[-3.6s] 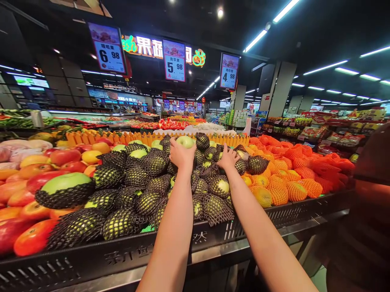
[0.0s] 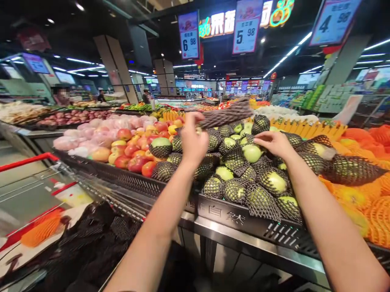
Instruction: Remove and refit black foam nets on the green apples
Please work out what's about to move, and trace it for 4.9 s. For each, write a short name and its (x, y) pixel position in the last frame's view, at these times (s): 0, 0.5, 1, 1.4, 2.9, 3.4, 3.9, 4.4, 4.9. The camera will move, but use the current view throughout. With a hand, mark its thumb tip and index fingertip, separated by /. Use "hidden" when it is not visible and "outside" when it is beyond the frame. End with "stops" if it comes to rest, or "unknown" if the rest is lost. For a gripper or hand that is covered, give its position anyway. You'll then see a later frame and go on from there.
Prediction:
green apple: (252, 152) (252, 152) (252, 152) (252, 152) (244, 139) (252, 134) (248, 135) (252, 141) (249, 136)
black foam net: (224, 115) (250, 143) (259, 137) (253, 146) (246, 135) (253, 132) (251, 134) (255, 140) (251, 135)
left hand: (200, 134)/(201, 122) (252, 133)/(249, 132) (249, 131)/(244, 137) (241, 147)/(238, 148) (236, 124)/(234, 130) (249, 126)/(247, 135) (238, 120)/(246, 130) (246, 126)/(247, 137) (243, 125)/(248, 134)

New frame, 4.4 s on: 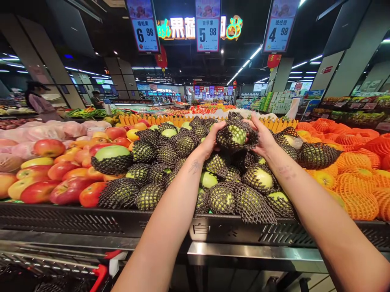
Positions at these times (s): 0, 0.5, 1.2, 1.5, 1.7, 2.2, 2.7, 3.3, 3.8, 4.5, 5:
green apple: (234, 135) (229, 131) (243, 127) (260, 120) (258, 121) (233, 144) (233, 146) (236, 142) (234, 143) stops
black foam net: (236, 135) (230, 130) (244, 125) (261, 119) (259, 120) (232, 144) stops
green apple in black net: (215, 164) (215, 164) (215, 164) (222, 158) (217, 132) (178, 109) (190, 112) (221, 158) (216, 161) stops
green apple in black net: hidden hidden hidden hidden hidden hidden hidden hidden (190, 140) (171, 124) (169, 120)
left hand: (225, 119)/(227, 133) (220, 119)/(227, 129) (232, 142)/(220, 140) (224, 175)/(221, 153) (224, 144)/(215, 127) (190, 111)/(161, 106) (204, 118)/(183, 109) (228, 169)/(218, 149) (193, 144)/(191, 133) (183, 129)/(164, 118) (176, 119)/(160, 114)

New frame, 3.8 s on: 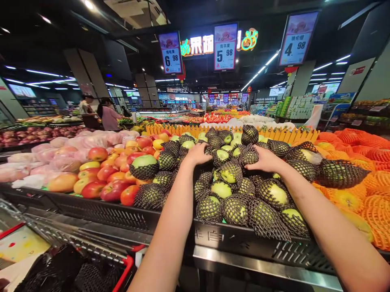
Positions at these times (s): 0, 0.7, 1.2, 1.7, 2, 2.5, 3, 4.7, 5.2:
green apple in black net: (207, 152) (192, 138) (190, 134) (206, 152) hidden hidden hidden hidden hidden
green apple in black net: (221, 157) (221, 157) (221, 157) (221, 157) (221, 157) (222, 152) (212, 139) hidden hidden
left hand: (210, 156)/(208, 145) (201, 143)/(186, 132) (196, 135)/(183, 130) (211, 164)/(205, 145) (215, 165)/(228, 150) (221, 162)/(224, 145) (217, 149)/(208, 133) (103, 242)/(103, 226) unknown
right hand: (245, 166)/(246, 151) (245, 167)/(246, 150) (242, 170)/(244, 151) (241, 163)/(243, 140) (249, 164)/(240, 145) (246, 171)/(239, 151) (247, 170)/(245, 151) (250, 145)/(261, 126) (248, 147)/(256, 130)

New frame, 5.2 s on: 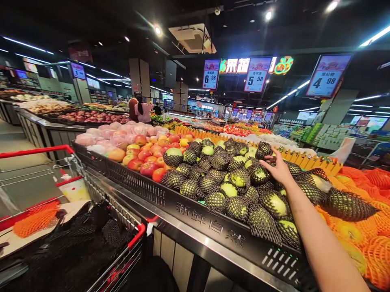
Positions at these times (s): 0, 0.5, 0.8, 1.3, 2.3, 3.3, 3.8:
green apple in black net: (239, 179) (239, 179) (239, 179) (239, 179) (246, 178) (236, 165) (235, 165)
red foam net: hidden (88, 194) (215, 137) (255, 149) (285, 155) (311, 159) outside
black foam net: hidden (103, 204) (223, 158) (246, 160) (275, 155) (291, 158) outside
right hand: (259, 160)/(270, 147) (261, 158)/(270, 147) (256, 166)/(267, 141) (256, 163)/(261, 148) (278, 157)/(287, 156) (303, 155)/(304, 151) outside

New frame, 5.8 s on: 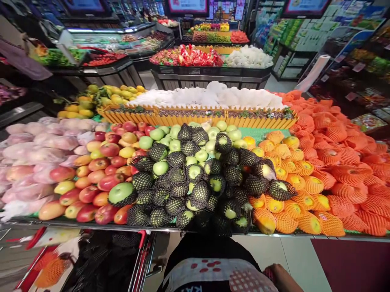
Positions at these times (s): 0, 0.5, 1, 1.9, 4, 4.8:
red foam net: hidden hidden (177, 212) (172, 203) (150, 194) (150, 194)
black foam net: hidden hidden hidden (173, 200) (148, 203) hidden
green apple: hidden hidden hidden (155, 172) (152, 202) hidden

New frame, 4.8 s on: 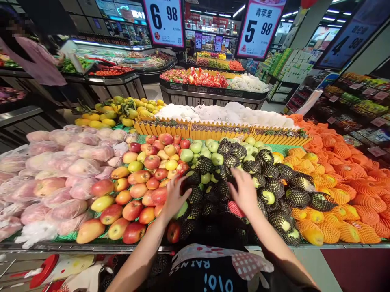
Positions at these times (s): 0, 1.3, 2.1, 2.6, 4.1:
green apple in black net: (192, 178) (167, 175) (170, 173) stops
green apple in black net: (194, 195) (194, 195) (188, 189) (171, 185) hidden
left hand: (191, 187)/(188, 177) (174, 178)/(166, 170) (192, 192)/(187, 181) (178, 184)/(162, 179) (198, 197)/(201, 183)
right hand: (229, 182)/(230, 169) (207, 192)/(206, 186) (201, 193)/(194, 182) (204, 197)/(195, 181) (214, 235)/(211, 217)

